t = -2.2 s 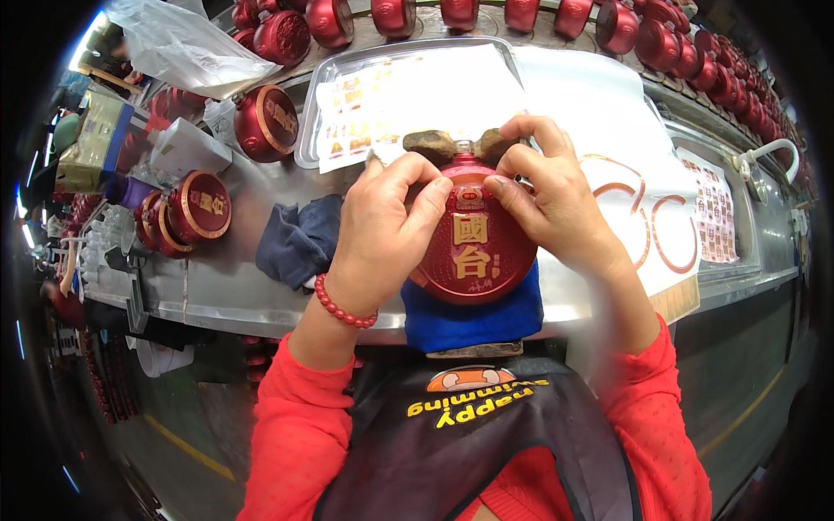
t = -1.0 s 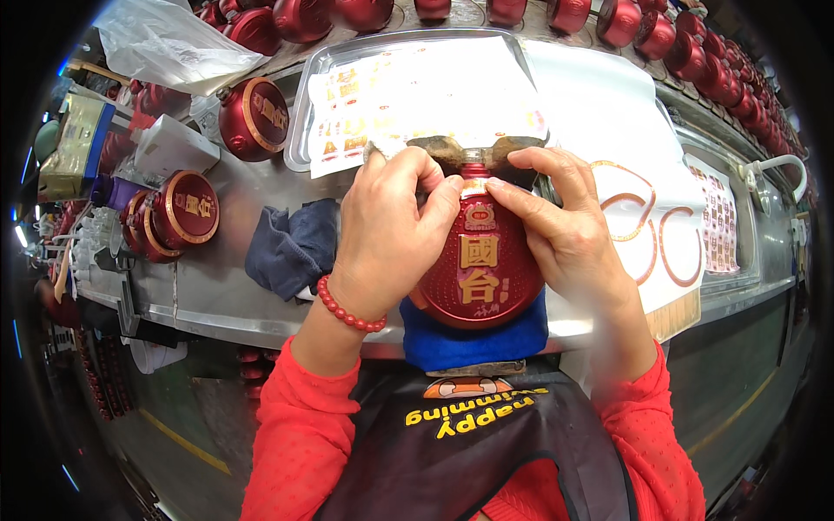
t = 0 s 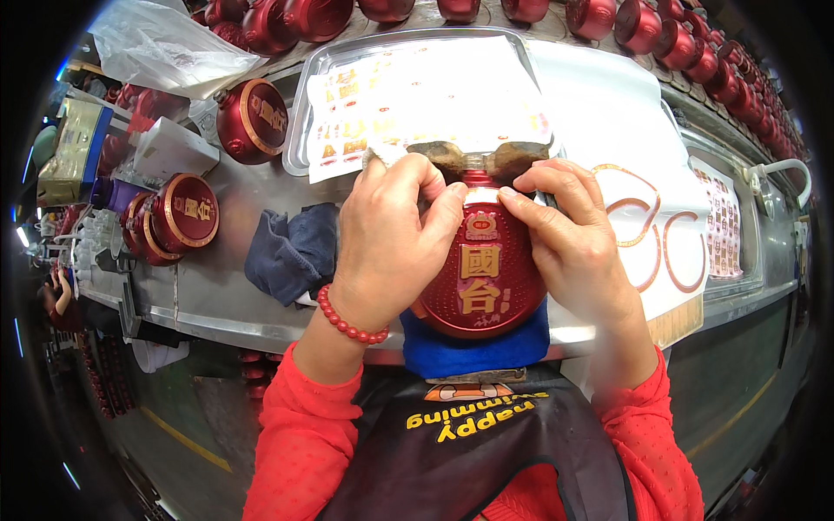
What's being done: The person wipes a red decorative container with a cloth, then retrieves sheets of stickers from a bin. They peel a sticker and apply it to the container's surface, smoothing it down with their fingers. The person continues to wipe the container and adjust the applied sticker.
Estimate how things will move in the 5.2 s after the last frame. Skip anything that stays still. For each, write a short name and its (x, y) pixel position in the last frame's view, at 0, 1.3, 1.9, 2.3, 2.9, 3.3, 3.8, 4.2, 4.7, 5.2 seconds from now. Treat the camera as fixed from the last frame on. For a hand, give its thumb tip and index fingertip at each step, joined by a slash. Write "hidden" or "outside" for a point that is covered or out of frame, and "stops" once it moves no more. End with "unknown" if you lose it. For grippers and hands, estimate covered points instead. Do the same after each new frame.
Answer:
gold ring-shaped sticker strip: (482, 195) (479, 195) (467, 195) (466, 194) (457, 196) (445, 205) (443, 203) (443, 202) (470, 194) (536, 218)
left hand: (456, 192)/(433, 199) (456, 192)/(432, 200) (437, 190)/(420, 203) (438, 197)/(426, 202) (416, 227)/(425, 200) (424, 274)/(418, 198) (427, 286)/(418, 197) (429, 287)/(418, 197) (443, 333)/(418, 221) (510, 263)/(510, 176)
right hand: (541, 226)/(508, 197) (540, 229)/(502, 196) (527, 227)/(497, 190) (510, 229)/(494, 192) (513, 226)/(493, 189) (496, 238)/(468, 191) (495, 230)/(467, 190) (496, 228)/(468, 187) (536, 227)/(530, 163) (561, 248)/(557, 237)

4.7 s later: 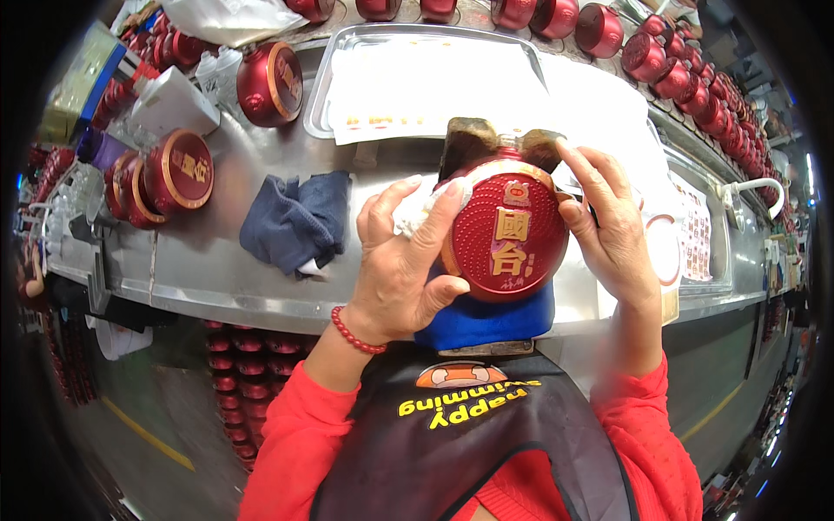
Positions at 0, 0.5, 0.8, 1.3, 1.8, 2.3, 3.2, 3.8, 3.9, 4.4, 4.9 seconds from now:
gold ring-shaped sticker strip: (508, 167) (554, 198) (560, 207) (557, 209) (551, 200) (552, 192) (550, 202) (555, 249) (549, 223) (548, 246) (531, 186)
left hand: (480, 291)/(458, 186) (543, 227)/(539, 158) (545, 227)/(554, 164) (518, 215)/(516, 154) (517, 214)/(517, 166) (518, 204)/(512, 154) (533, 239)/(535, 174) (551, 268)/(558, 204) (545, 255)/(548, 188) (551, 272)/(556, 211) (523, 310)/(526, 291)
right hand: (556, 203)/(556, 149) (568, 229)/(563, 220) (561, 255)/(566, 254) (569, 267)/(569, 268) (570, 273)/(574, 276) (577, 274)/(581, 276) (576, 265)/(575, 275) (544, 286)/(546, 281) (541, 289)/(545, 281) (530, 321)/(531, 309) (567, 256)/(559, 210)

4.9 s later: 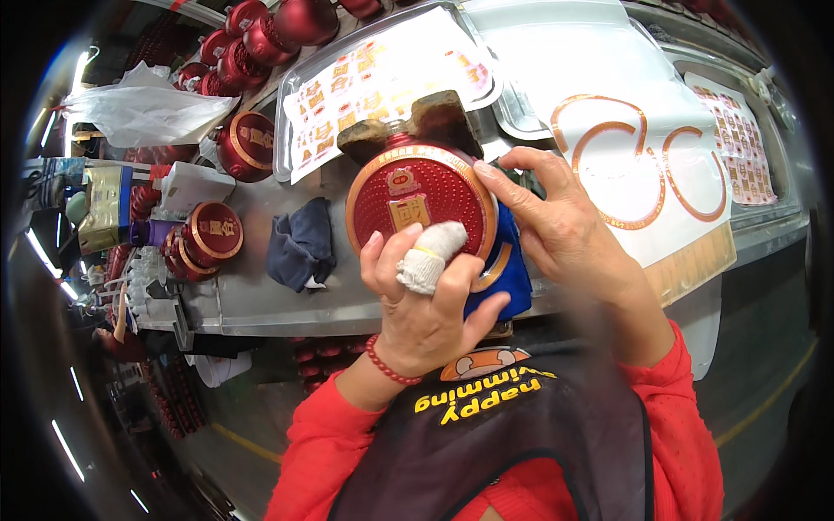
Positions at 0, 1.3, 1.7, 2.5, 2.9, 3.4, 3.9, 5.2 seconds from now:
gold ring-shaped sticker strip: (450, 158) (442, 150) (437, 144) (427, 139) (421, 140) (420, 139) (427, 141) (426, 145)
left hand: (489, 290)/(471, 272) (435, 298)/(435, 291) (413, 290)/(409, 294) (403, 289)/(400, 277) (409, 288)/(403, 290) (405, 280)/(400, 286) (401, 275)/(393, 281) (378, 282)/(373, 270)
right hand: (536, 217)/(485, 172) (536, 240)/(489, 199) (523, 285)/(485, 246) (531, 286)/(483, 244) (531, 285)/(483, 243) (531, 287)/(484, 246) (526, 284)/(484, 240) (526, 271)/(492, 230)

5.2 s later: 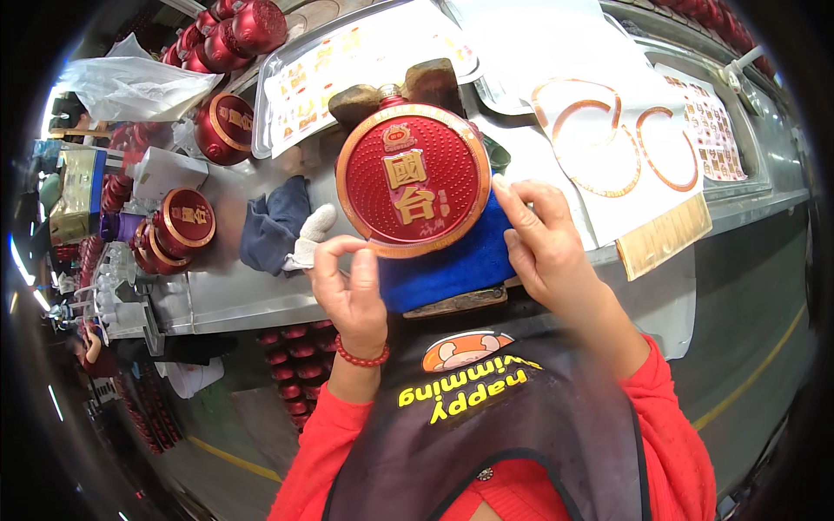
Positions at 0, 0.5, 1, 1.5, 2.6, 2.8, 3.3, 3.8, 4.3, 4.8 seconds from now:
left hand: (366, 250)/(359, 240) (486, 202)/(430, 141) (469, 207)/(429, 144) (475, 202)/(438, 130) (423, 257)/(349, 221) (405, 253)/(350, 214) (423, 242)/(357, 208) (421, 242)/(376, 221) (452, 303)/(387, 234) (402, 251)/(359, 180)
right hand: (515, 237)/(483, 192) (512, 240)/(505, 178) (517, 235)/(511, 174) (514, 232)/(505, 171) (518, 260)/(465, 223) (524, 253)/(468, 224) (522, 244)/(479, 217) (524, 241)/(483, 215) (531, 254)/(480, 217) (529, 262)/(478, 223)

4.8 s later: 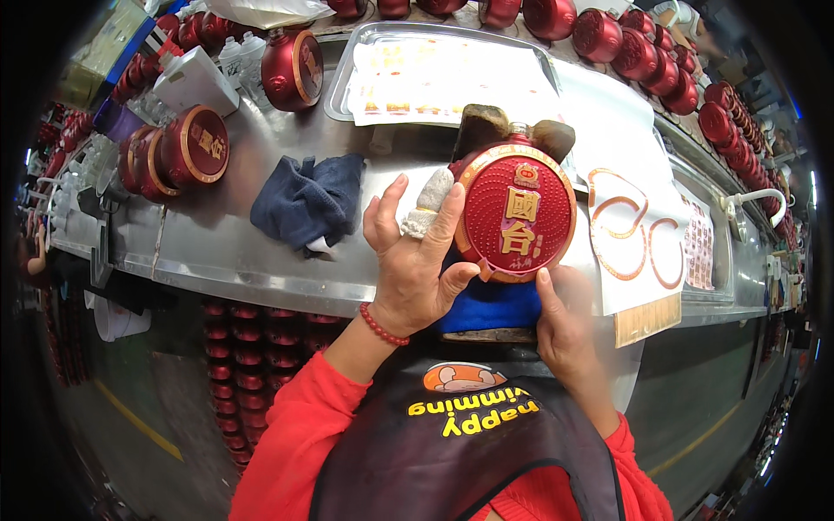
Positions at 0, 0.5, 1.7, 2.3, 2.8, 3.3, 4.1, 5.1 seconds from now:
left hand: (486, 275)/(459, 191) (483, 293)/(452, 210) (468, 241)/(440, 194) (467, 239)/(439, 194) (464, 221)/(440, 179) (484, 269)/(448, 240) (494, 268)/(437, 228) (510, 279)/(445, 207)

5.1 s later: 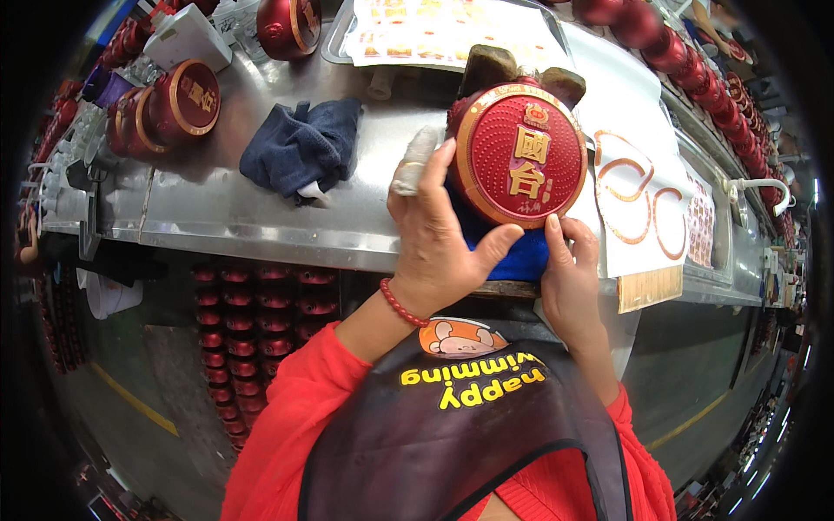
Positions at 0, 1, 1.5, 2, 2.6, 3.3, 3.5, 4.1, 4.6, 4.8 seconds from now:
left hand: (515, 227)/(449, 147) (517, 225)/(441, 130) (499, 210)/(434, 129) (507, 218)/(435, 131) (499, 209)/(435, 134) (498, 218)/(424, 133) stops
right hand: (557, 264)/(544, 213) (551, 268)/(540, 215) (553, 264)/(538, 216) (553, 264)/(540, 214) (554, 265)/(540, 215) (553, 257)/(557, 202) (557, 242)/(569, 180) (566, 239)/(573, 183) (555, 259)/(544, 206) (555, 262)/(543, 210)

